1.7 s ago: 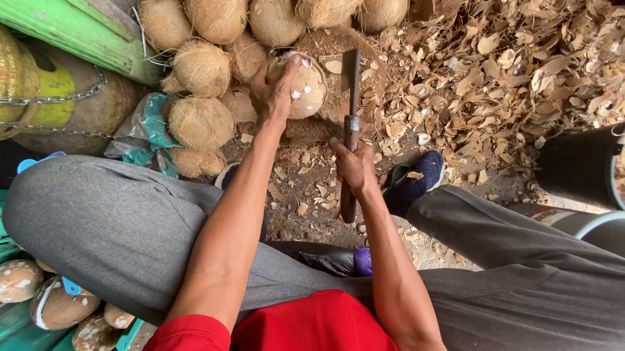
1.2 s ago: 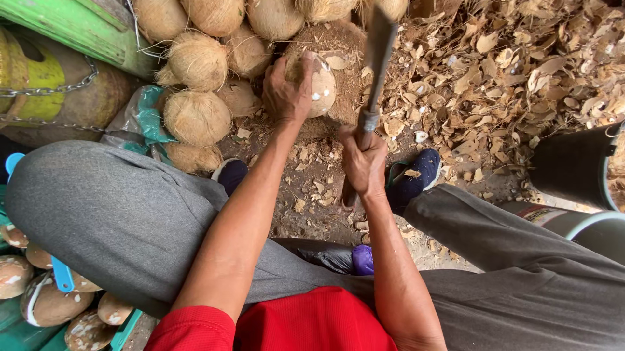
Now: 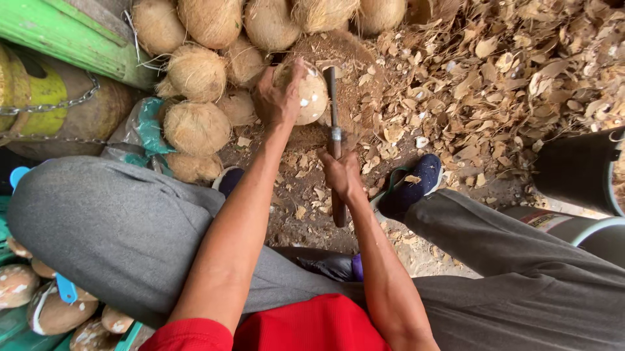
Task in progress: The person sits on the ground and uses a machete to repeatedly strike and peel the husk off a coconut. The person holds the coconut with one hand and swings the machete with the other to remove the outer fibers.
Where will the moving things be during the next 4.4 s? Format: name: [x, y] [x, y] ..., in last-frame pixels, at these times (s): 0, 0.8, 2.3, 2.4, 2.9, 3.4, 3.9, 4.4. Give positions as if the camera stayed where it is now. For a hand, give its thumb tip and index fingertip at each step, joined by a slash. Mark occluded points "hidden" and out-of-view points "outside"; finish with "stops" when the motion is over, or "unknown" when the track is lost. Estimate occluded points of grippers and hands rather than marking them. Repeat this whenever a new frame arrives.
wooden-handled machete: [336, 136] [339, 134] [340, 129] [336, 134] [350, 127] [341, 130] [353, 125] [384, 114]
left hand: [296, 62]/[288, 76] [300, 55]/[288, 69] [304, 52]/[277, 59] [300, 60]/[283, 74] [316, 82]/[288, 63] [293, 56]/[284, 71] [292, 60]/[294, 78] [294, 66]/[295, 83]
right hand: [325, 152]/[332, 149] [336, 144]/[339, 158] [323, 153]/[325, 155] [322, 147]/[326, 160] [332, 139]/[339, 157] [324, 148]/[335, 161] [335, 134]/[343, 156] [343, 132]/[345, 152]

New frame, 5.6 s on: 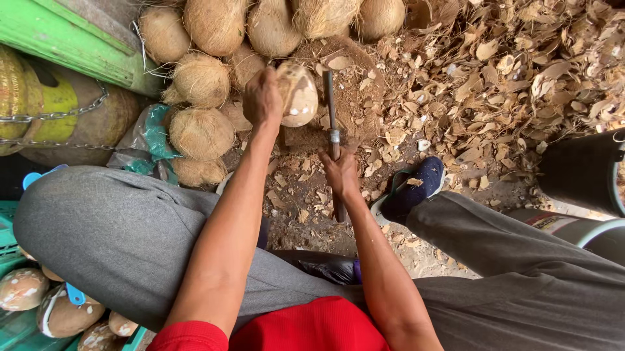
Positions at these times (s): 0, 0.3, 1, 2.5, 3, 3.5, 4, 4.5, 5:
partly shelled coconut with white patches: [292, 95] [290, 99] [305, 96] [305, 97] [306, 97] [310, 93] [303, 93] [302, 97] [299, 96]
wooden-handled machete: [334, 137] [337, 134] [346, 136] [348, 139] [342, 139] [357, 141] [349, 132] [342, 138] [348, 134]
left hand: [266, 62]/[280, 79] [286, 74]/[275, 71] [312, 67]/[292, 72] [303, 64]/[291, 86] [306, 63]/[298, 82] [300, 48]/[295, 77] [297, 52]/[291, 79] [299, 54]/[291, 80] [288, 59]/[281, 80]
right hand: [320, 145]/[330, 159] [321, 147]/[330, 162] [330, 148]/[334, 164] [332, 146]/[341, 166] [323, 158]/[327, 170] [337, 144]/[338, 157] [331, 145]/[333, 157] [324, 151]/[329, 161] [330, 144]/[339, 163]

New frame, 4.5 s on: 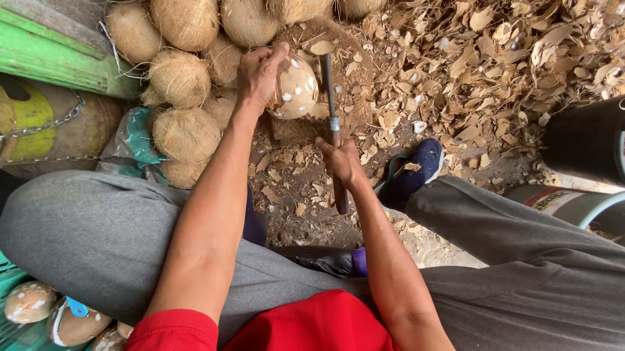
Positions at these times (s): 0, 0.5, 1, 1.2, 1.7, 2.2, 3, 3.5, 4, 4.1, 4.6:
partly shelled coconut with white patches: [290, 86] [287, 85] [290, 88] [287, 90] [283, 99] [288, 88] [297, 81] [294, 83] [297, 78] [293, 81] [294, 85]
wooden-handled machete: [335, 126] [339, 121] [334, 127] [330, 127] [332, 133] [340, 119] [339, 114] [343, 111] [364, 101] [349, 117] [335, 114]
left hand: [282, 41]/[277, 68] [272, 46]/[267, 70] [276, 50]/[274, 73] [277, 58]/[265, 60] [300, 85]/[265, 59] [292, 60]/[274, 62] [291, 46]/[292, 63] [289, 46]/[292, 61] [288, 47]/[286, 70] [290, 43]/[288, 65] [288, 46]/[288, 64]
right hand: [317, 141]/[323, 150] [322, 133]/[333, 152] [322, 133]/[322, 143] [320, 145]/[324, 157] [318, 139]/[329, 156] [326, 139]/[331, 147] [325, 125]/[326, 139] [324, 121]/[330, 141] [329, 118]/[331, 139] [326, 117]/[331, 140] [322, 124]/[329, 142]

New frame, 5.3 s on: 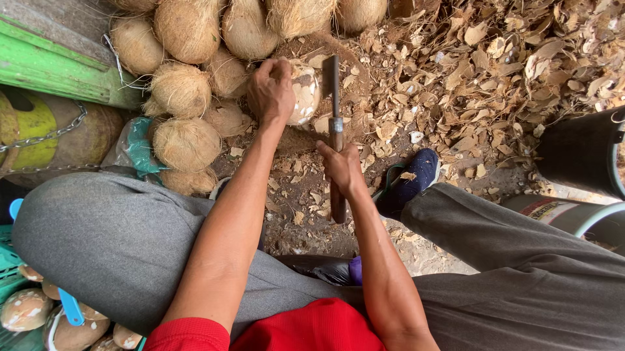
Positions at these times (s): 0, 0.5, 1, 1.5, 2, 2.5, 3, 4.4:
partly shelled coconut with white patches: [293, 93] [292, 89] [290, 89] [290, 90] [293, 90] [298, 90] [312, 86] [302, 90]
wooden-handled machete: [336, 127] [330, 130] [345, 121] [349, 121] [343, 124] [333, 136] [354, 126] [364, 123]
left hand: [281, 58]/[285, 77] [270, 57]/[278, 75] [269, 58]/[279, 76] [272, 53]/[280, 75] [283, 53]/[281, 70] [307, 66]/[273, 52] [324, 84]/[301, 59] [300, 59]/[294, 58]
right hand: [322, 144]/[327, 154] [314, 152]/[320, 161] [326, 135]/[332, 150] [333, 131]/[334, 144] [327, 139]/[332, 156] [314, 148]/[313, 152] [331, 145]/[334, 158] [340, 136]/[344, 156]

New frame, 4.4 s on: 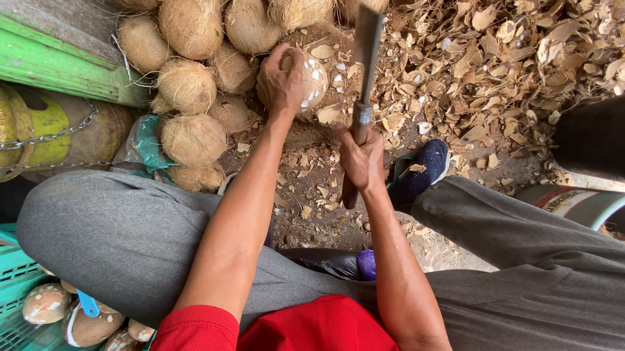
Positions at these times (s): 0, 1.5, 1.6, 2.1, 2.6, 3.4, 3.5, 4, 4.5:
partly shelled coconut with white patches: [300, 83] [297, 81] [299, 84] [297, 82] [282, 83] [295, 83] stops
wooden-handled machete: [362, 114] [361, 105] [364, 111] [357, 112] [346, 112] [331, 121] [329, 126] [331, 120] [335, 117]
left hand: [296, 51]/[290, 51] [319, 76]/[294, 44] [311, 61]/[294, 48] [299, 53]/[293, 43] [284, 55]/[280, 47] [297, 51]/[290, 59] [292, 49]/[288, 55] [306, 60]/[288, 57] [302, 59]/[282, 52]
right hand: [339, 129]/[344, 148] [338, 123]/[342, 143] [337, 122]/[342, 144] [329, 120]/[330, 135] [331, 127]/[337, 139] [308, 139]/[314, 145] [313, 141]/[323, 135] [313, 140]/[312, 146] [315, 140]/[323, 150]

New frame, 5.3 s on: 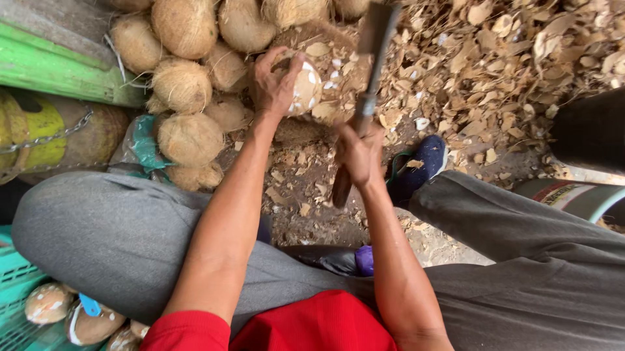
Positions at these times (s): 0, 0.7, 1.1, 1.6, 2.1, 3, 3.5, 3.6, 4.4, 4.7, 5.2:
partly shelled coconut with white patches: [295, 84] [296, 91] [282, 91] [283, 93] [280, 89] [280, 85] [279, 84] [282, 97] [283, 94] [286, 89] [291, 88]
wooden-handled machete: [365, 106] [331, 131] [363, 100] [361, 103] [346, 114] [321, 114] [327, 112] [346, 109] [338, 115] [331, 123] [329, 121]
left hand: [299, 55]/[287, 49] [306, 72]/[275, 65] [276, 62]/[279, 70] [271, 55]/[272, 66] [272, 50]/[276, 71] [267, 47]/[272, 62] [270, 54]/[273, 66] [271, 57]/[279, 73] [297, 83]/[277, 63] [293, 57]/[279, 60] [293, 53]/[282, 59]
right hand: [336, 126]/[336, 138] [316, 137]/[323, 147] [342, 121]/[344, 134] [330, 125]/[335, 145] [321, 116]/[327, 139] [309, 135]/[319, 147] [334, 130]/[319, 135] [320, 123]/[327, 141] [322, 133]/[326, 147] [314, 136]/[319, 147] [308, 134]/[318, 148]

